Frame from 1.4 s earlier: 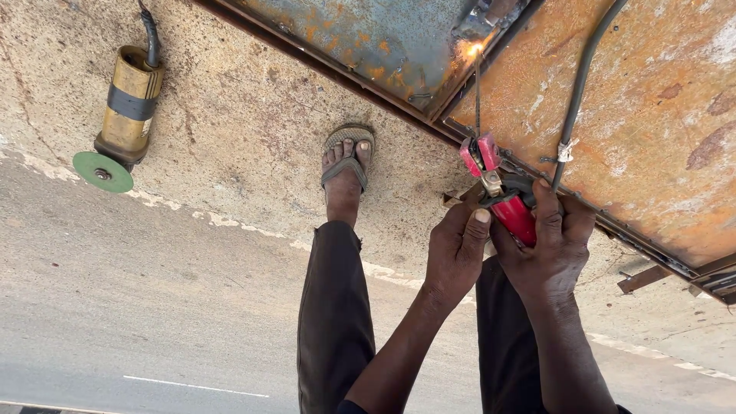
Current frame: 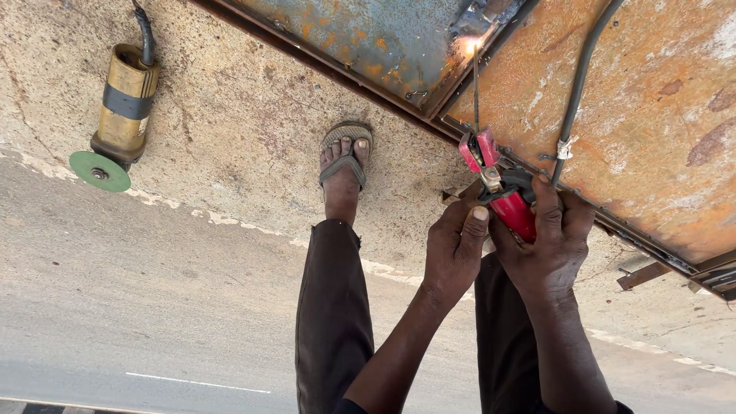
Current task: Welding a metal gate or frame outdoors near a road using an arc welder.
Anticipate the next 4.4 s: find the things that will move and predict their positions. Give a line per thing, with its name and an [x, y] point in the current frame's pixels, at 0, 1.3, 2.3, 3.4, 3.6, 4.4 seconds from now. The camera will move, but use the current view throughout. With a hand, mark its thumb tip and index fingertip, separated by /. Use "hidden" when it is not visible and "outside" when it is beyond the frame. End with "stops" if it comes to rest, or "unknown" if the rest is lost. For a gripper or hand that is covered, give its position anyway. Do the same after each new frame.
red electrode holder with welding rod: [498, 190] [498, 187] [489, 181] [485, 181] [486, 179] [480, 174]
left hand: [480, 210]/[491, 204] [480, 208]/[490, 191] [469, 201]/[474, 182] [469, 205]/[478, 182] [469, 203]/[477, 183] [467, 198]/[479, 184]
right hand: [494, 216]/[540, 177] [491, 209]/[540, 174] [487, 201]/[528, 171] [481, 199]/[522, 169] [483, 199]/[521, 167] [478, 198]/[515, 163]

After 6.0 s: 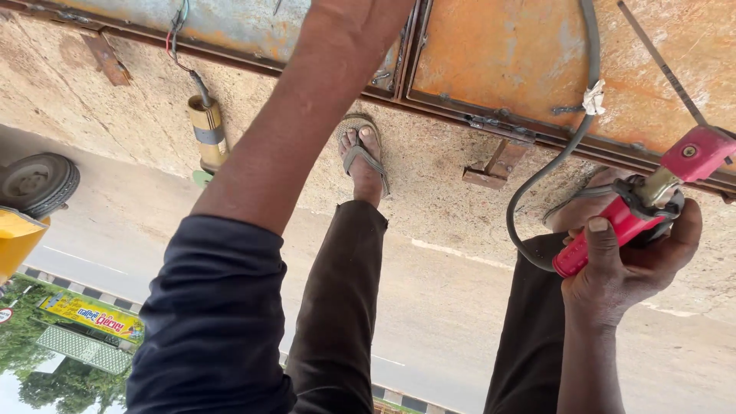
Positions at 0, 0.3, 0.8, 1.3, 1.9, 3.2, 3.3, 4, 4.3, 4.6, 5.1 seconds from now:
red electrode holder with welding rod: [650, 195] [658, 179] [664, 170] [676, 159] [637, 201] outside outside outside outside outside outside
metal sliding gate bolt: hidden [383, 6] hidden hidden hidden outside stops
right hand: [600, 214]/[689, 196] [602, 206]/[694, 187] [612, 194]/[709, 175] [617, 199]/[726, 164] [577, 238]/[710, 204] outside outside outside outside outside outside

